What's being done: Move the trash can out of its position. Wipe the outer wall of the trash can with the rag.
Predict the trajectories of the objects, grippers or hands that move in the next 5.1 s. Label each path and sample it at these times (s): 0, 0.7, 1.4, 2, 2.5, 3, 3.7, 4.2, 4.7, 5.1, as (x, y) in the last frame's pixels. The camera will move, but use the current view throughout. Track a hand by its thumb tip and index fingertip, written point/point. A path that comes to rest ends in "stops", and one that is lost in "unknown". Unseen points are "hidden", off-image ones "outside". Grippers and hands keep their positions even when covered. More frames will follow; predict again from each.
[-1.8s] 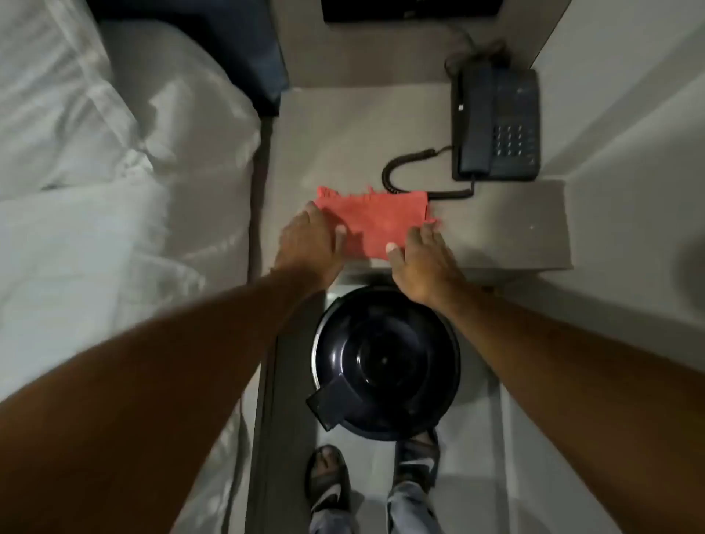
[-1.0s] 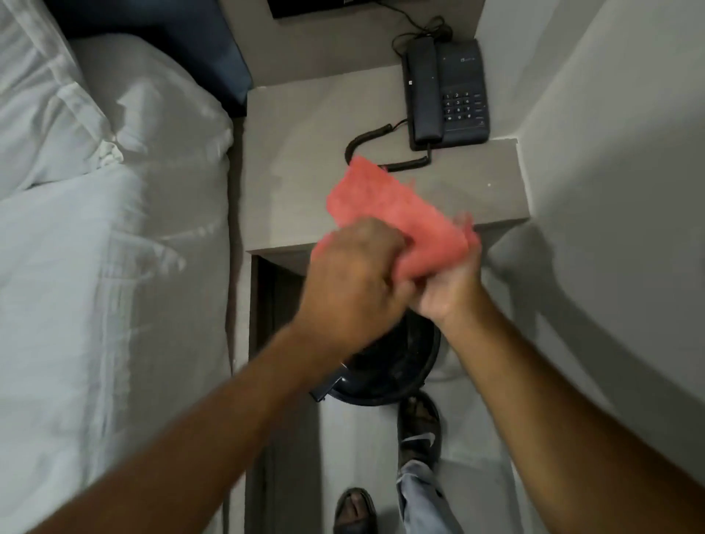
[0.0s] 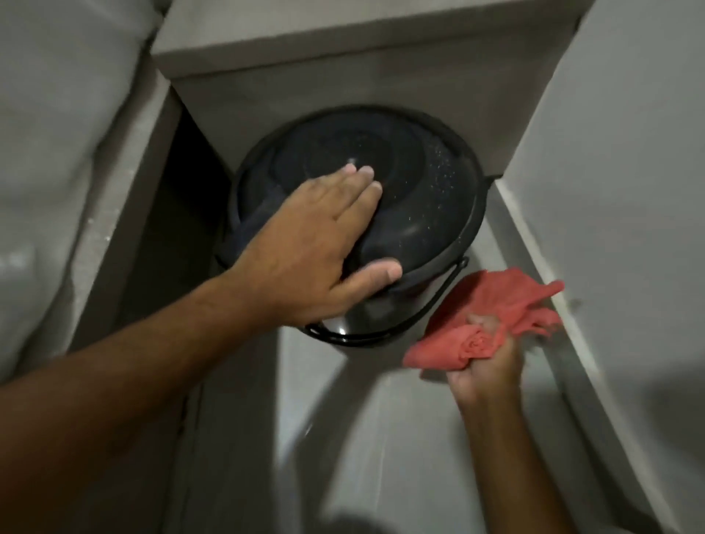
red rag: (483, 318) (493, 358) (489, 356) (503, 302) (364, 343) (342, 376) (350, 398) (346, 453) (506, 244) (440, 319)
black pedal trash can: (361, 226) (381, 228) (381, 231) (360, 263) (355, 248) (363, 249) (358, 254) (360, 254) (362, 267) (348, 264)
left hand: (395, 265)/(370, 184) (333, 293)/(370, 167) (372, 286)/(413, 173) (285, 192)/(356, 109) (297, 195)/(343, 109) (316, 196)/(374, 105) (297, 205)/(357, 131) (286, 206)/(349, 133) (296, 227)/(350, 140) (278, 244)/(326, 158)
right hand: (469, 315)/(475, 311) (509, 334)/(489, 325) (500, 334)/(483, 323) (475, 313)/(467, 291) (347, 377)/(344, 329) (321, 402)/(288, 378) (373, 423)/(357, 412) (374, 433)/(346, 432) (496, 224)/(488, 237) (426, 319)/(430, 296)

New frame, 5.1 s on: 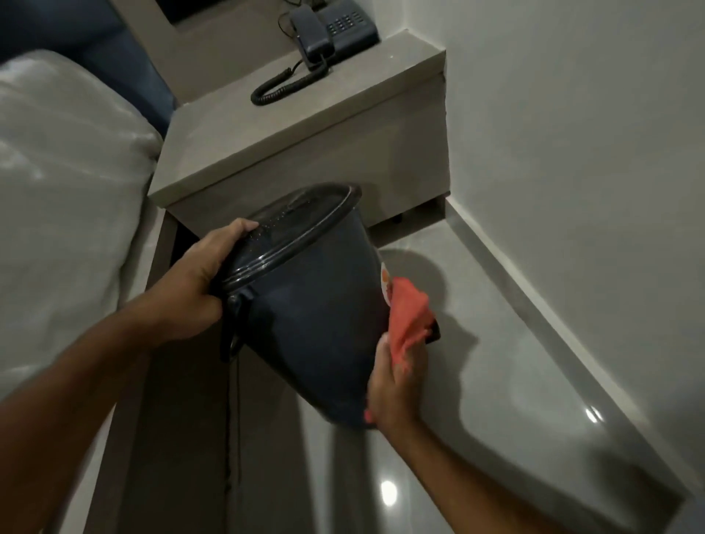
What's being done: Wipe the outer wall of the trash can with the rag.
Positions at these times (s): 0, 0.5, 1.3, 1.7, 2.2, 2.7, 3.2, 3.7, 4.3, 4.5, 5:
red rag: (405, 330) (393, 352) (472, 330) (466, 332) (435, 306) (397, 318) (369, 332) (343, 341) (425, 319) (385, 327) (361, 129)
black pedal trash can: (312, 305) (309, 289) (323, 289) (342, 302) (343, 297) (333, 271) (330, 248) (337, 252) (333, 260) (332, 249) (307, 222)
left hand: (250, 303)/(266, 234) (268, 355)/(291, 268) (375, 315)/(348, 217) (361, 377)/(345, 255) (313, 258)/(301, 208) (327, 292)/(312, 214) (341, 295)/(320, 230) (301, 246)/(323, 227) (299, 246)/(325, 226) (295, 242)/(320, 226) (211, 134)/(291, 238)
right hand: (388, 332)/(391, 313) (391, 347)/(383, 334) (488, 304)/(472, 303) (484, 308)/(462, 314) (429, 303)/(414, 317) (386, 312)/(389, 307) (368, 311)/(341, 303) (334, 311)/(316, 316) (408, 340)/(401, 336) (365, 325)/(359, 303) (342, 134)/(354, 117)

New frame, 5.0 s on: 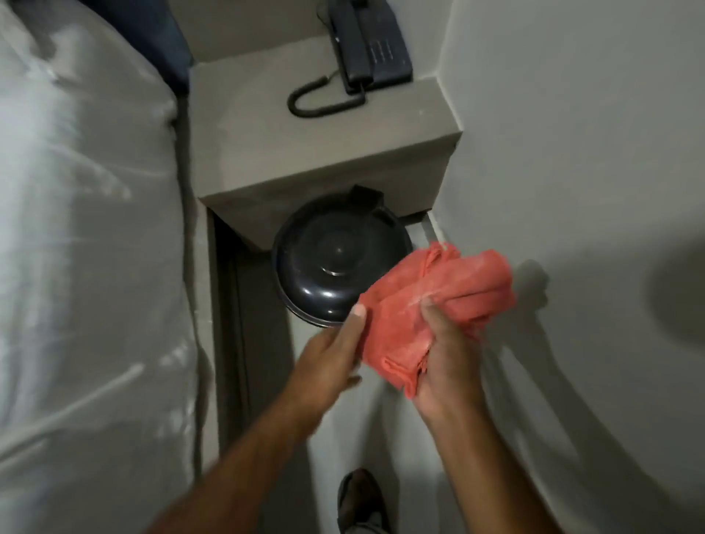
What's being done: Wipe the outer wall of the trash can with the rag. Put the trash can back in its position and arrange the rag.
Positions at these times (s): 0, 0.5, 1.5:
red rag: (427, 308) (274, 187) (288, 122)
left hand: (364, 309)/(379, 341) (188, 186)/(209, 177) (242, 115)/(246, 124)
right hand: (415, 300)/(420, 285) (352, 157)/(339, 133) (329, 114)/(338, 101)

